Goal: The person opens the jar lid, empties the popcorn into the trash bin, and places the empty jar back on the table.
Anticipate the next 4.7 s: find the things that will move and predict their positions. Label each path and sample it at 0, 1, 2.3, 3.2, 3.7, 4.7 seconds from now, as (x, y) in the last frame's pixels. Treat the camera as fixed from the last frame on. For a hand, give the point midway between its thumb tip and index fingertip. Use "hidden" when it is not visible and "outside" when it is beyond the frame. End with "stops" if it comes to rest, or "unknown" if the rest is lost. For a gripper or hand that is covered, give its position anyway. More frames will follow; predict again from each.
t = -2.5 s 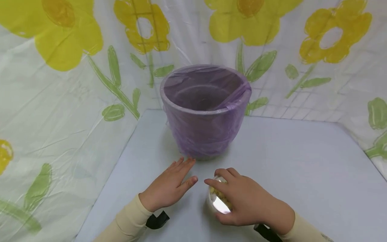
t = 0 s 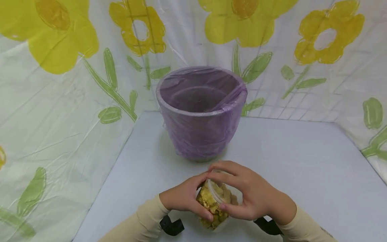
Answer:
clear plastic jar: (210, 207) (211, 186) (212, 187) (212, 185) (212, 185) (213, 181)
clear round jar lid: (223, 192) (220, 177) (224, 181) (223, 179) (227, 178) (267, 174)
yellow popcorn: (210, 206) (212, 185) (213, 186) (213, 184) (214, 184) (213, 180)
left hand: (217, 197) (220, 183) (218, 186) (217, 184) (215, 184) (210, 179)
right hand: (209, 191) (204, 171) (211, 167) (209, 179) (214, 183) (251, 169)

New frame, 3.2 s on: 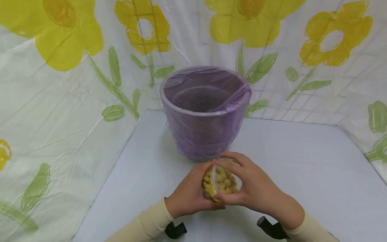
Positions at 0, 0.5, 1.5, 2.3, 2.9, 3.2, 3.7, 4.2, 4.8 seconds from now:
clear plastic jar: (215, 186) (215, 186) (216, 181) (211, 174) (212, 175) (213, 178) (213, 182) stops
clear round jar lid: (226, 179) (231, 178) (271, 176) (274, 180) (276, 183) (278, 188) stops
yellow popcorn: (216, 184) (216, 185) (215, 181) (211, 173) (212, 174) (213, 177) (213, 182) stops
left hand: (219, 184) (218, 184) (212, 179) (208, 173) (208, 175) (210, 178) (209, 182) stops
right hand: (212, 180) (217, 183) (254, 171) (262, 176) (261, 182) (261, 174) (259, 140) (244, 112) (243, 103)

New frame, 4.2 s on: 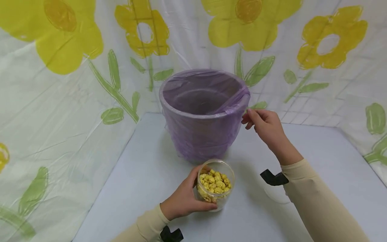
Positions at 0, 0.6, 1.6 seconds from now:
clear plastic jar: (215, 185) (213, 183) (217, 128)
yellow popcorn: (214, 185) (212, 183) (217, 135)
left hand: (211, 185) (209, 183) (209, 125)
right hand: (243, 115) (242, 105) (242, 106)

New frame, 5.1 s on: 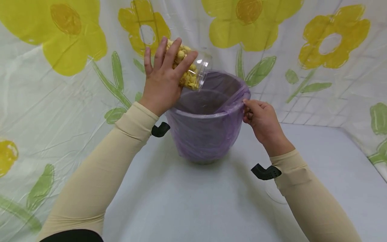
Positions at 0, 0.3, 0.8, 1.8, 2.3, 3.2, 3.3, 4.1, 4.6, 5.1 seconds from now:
clear plastic jar: (187, 66) (188, 65) (189, 66) (190, 67) (191, 67) (195, 70) (196, 70) (199, 74) (193, 71) (192, 71)
yellow popcorn: (186, 70) (189, 71) (187, 70) (193, 76) (198, 88) (191, 84) (191, 84) hidden hidden hidden
left hand: (184, 68) (182, 66) (182, 66) (187, 64) (187, 64) (194, 68) (196, 69) (197, 72) (189, 69) (186, 74)

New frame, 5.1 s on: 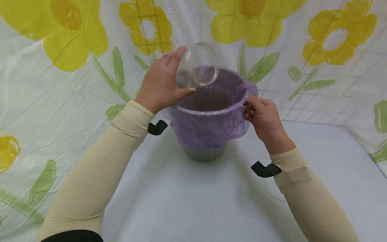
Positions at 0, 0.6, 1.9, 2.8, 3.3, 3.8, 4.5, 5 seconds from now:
clear plastic jar: (193, 67) (191, 68) (215, 91) (224, 128) (223, 153) (221, 167) (213, 174) (213, 181)
left hand: (188, 71) (186, 68) (205, 91) (214, 131) (215, 156) (215, 167) (208, 174) (207, 181)

